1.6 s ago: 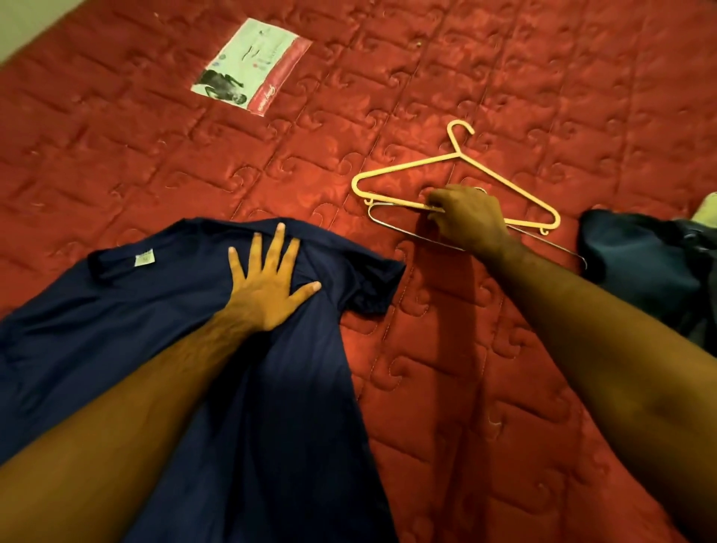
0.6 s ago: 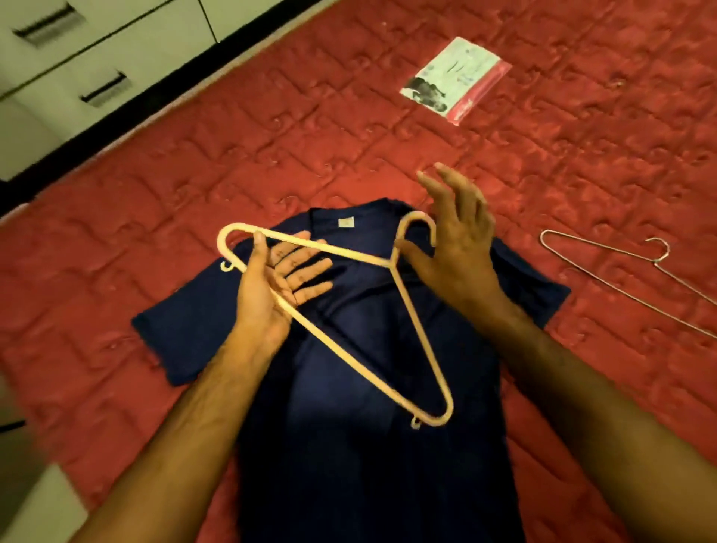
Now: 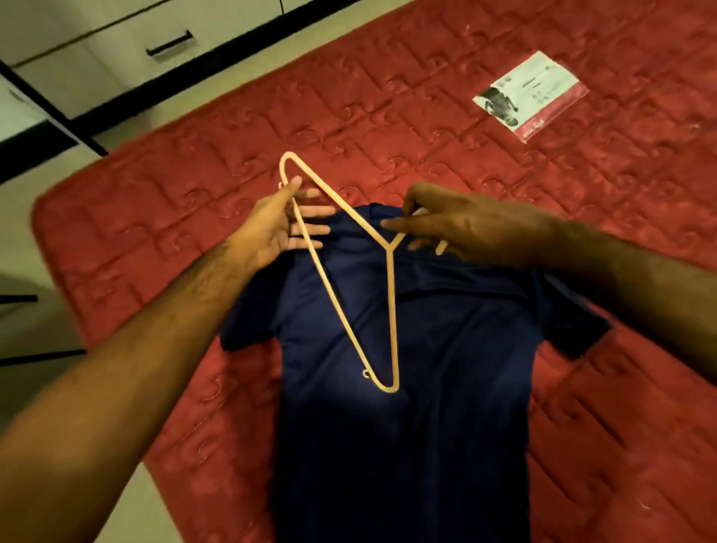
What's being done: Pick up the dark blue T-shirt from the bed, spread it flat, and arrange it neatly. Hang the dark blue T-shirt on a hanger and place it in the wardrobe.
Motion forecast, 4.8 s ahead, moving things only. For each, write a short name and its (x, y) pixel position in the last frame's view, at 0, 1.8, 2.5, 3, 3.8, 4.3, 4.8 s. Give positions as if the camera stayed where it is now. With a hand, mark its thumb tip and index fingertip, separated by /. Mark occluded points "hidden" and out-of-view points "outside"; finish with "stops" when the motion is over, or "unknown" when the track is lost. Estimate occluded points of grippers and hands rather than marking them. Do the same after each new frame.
dark blue T-shirt: (403, 386) (401, 355) (401, 355) (401, 348) (387, 355) (379, 343) hidden
peach plastic hanger: (364, 263) (413, 191) (447, 204) (475, 201) (417, 191) (406, 66) hidden
left hand: (301, 179)/(321, 196) (391, 236)/(391, 232) (369, 234)/(360, 235) (353, 221)/(348, 217) (345, 215)/(338, 204) (312, 129)/(311, 121) unknown
right hand: (427, 232)/(391, 220) (442, 156)/(455, 157) (467, 156)/(458, 162) (469, 164)/(463, 170) (442, 208)/(453, 208) (462, 113)/(473, 97) unknown

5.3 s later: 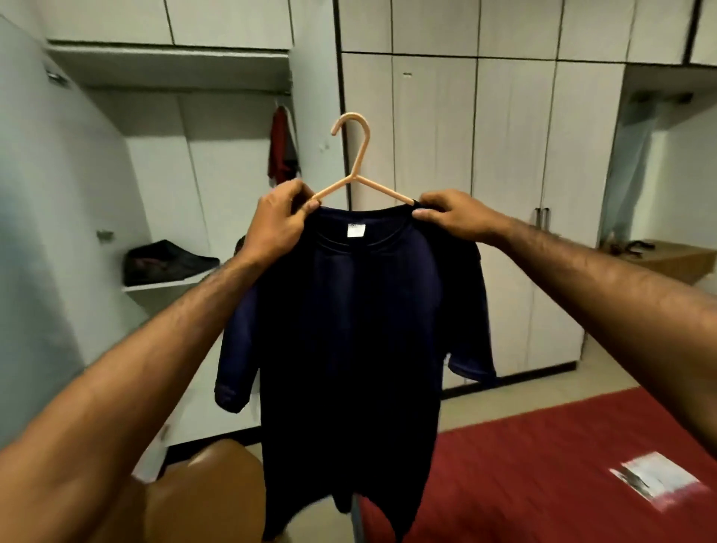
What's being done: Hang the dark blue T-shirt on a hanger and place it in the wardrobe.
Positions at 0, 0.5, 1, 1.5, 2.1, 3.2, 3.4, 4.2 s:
dark blue T-shirt: (353, 358) (274, 299) (275, 269) (256, 240) (244, 211) (264, 168) (273, 161) (283, 162)
peach plastic hanger: (354, 180) (271, 169) (257, 172) (242, 159) (231, 151) (253, 114) (262, 108) (266, 111)
left hand: (317, 203)/(314, 206) (237, 191)/(245, 178) (234, 191)/(236, 185) (211, 183)/(216, 173) (213, 175)/(208, 159) (250, 135)/(245, 126) (263, 130)/(259, 121) (273, 132)/(269, 122)
right hand: (415, 213)/(421, 223) (309, 190)/(312, 198) (287, 184)/(289, 189) (268, 168)/(270, 172) (252, 156)/(254, 160) (263, 117)/(265, 113) (271, 110)/(273, 107) (268, 111)/(268, 103)

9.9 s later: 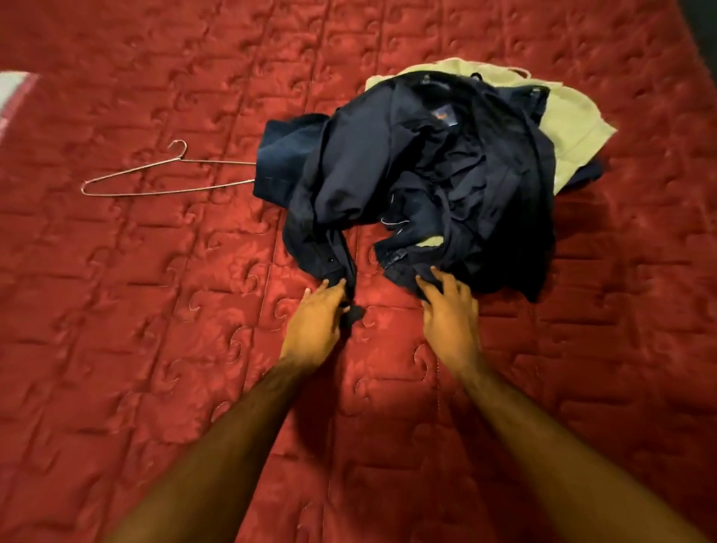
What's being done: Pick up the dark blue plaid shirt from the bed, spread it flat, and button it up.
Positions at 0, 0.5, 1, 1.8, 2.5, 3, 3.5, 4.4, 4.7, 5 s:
dark blue plaid shirt: (431, 185) (431, 197) (412, 241) (383, 335) (195, 417) (18, 480) (88, 467) outside outside outside
left hand: (344, 308)/(349, 294) (346, 400)/(319, 433) (360, 363)/(374, 332) (368, 410)/(374, 341) (28, 371)/(42, 357) outside outside outside outside outside
right hand: (426, 308)/(421, 283) (355, 314)/(357, 310) (371, 364)/(363, 358) (309, 457)/(314, 429) (158, 337)/(159, 328) outside (40, 420)/(37, 361) (140, 438)/(125, 430) (152, 524)/(98, 536) outside

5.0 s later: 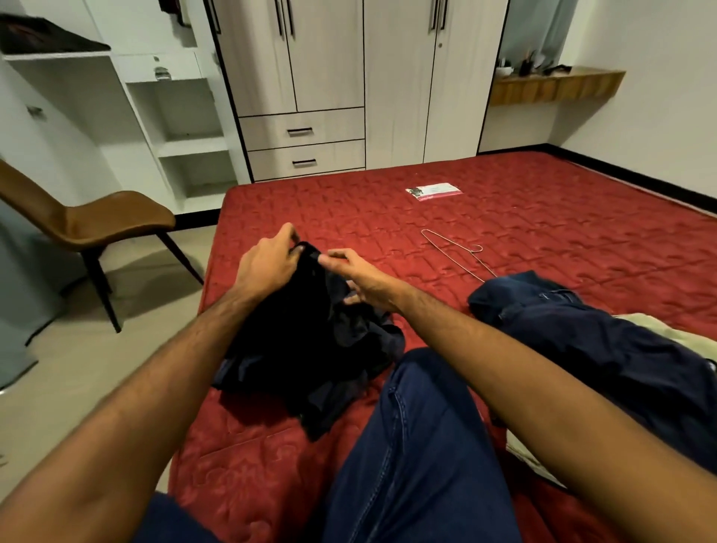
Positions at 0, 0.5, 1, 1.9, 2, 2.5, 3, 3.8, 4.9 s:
dark blue plaid shirt: (308, 341) (301, 322) (306, 315) (297, 303) (296, 305) (257, 246) (130, 173) (130, 184) (169, 102)
left hand: (301, 245)/(293, 244) (270, 241)/(263, 248) (279, 276)/(271, 257) (219, 260)/(226, 274) (214, 253)/(224, 270) (82, 59)/(93, 52) outside outside outside
right hand: (317, 263)/(320, 266) (322, 217)/(318, 226) (336, 189)/(318, 184) (309, 180)/(328, 188) (309, 181)/(336, 187) (243, 100)/(249, 84) outside (169, 17)/(164, 13) outside

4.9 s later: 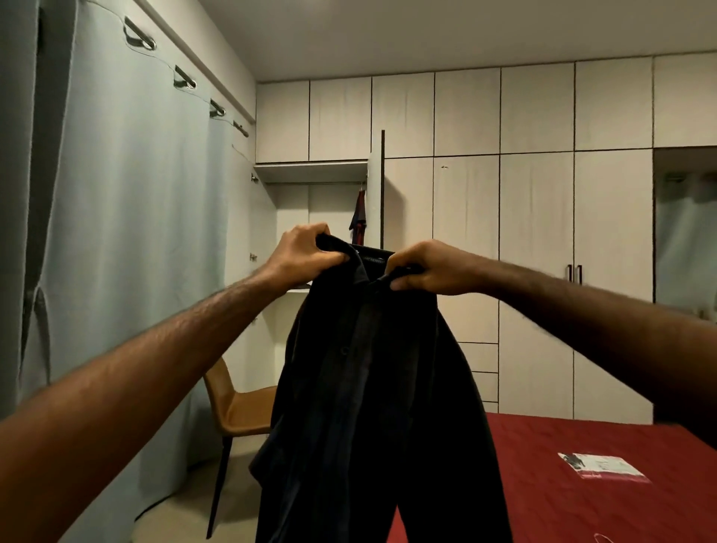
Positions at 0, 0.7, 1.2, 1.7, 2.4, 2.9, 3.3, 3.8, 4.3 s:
dark blue plaid shirt: (370, 403) (395, 413) (466, 400) (520, 410) (453, 403) outside outside outside outside
left hand: (344, 256)/(332, 251) (369, 275)/(388, 242) (372, 293)/(375, 293) (410, 329)/(414, 322) (373, 277)/(375, 277) (334, 452)/(351, 453) (385, 524)/(388, 513) outside outside
right hand: (393, 286)/(385, 286) (418, 289)/(425, 289) (489, 229)/(487, 233) (527, 212)/(529, 219) (527, 262)/(506, 260) (447, 461)/(449, 458) (424, 509)/(430, 499) outside outside

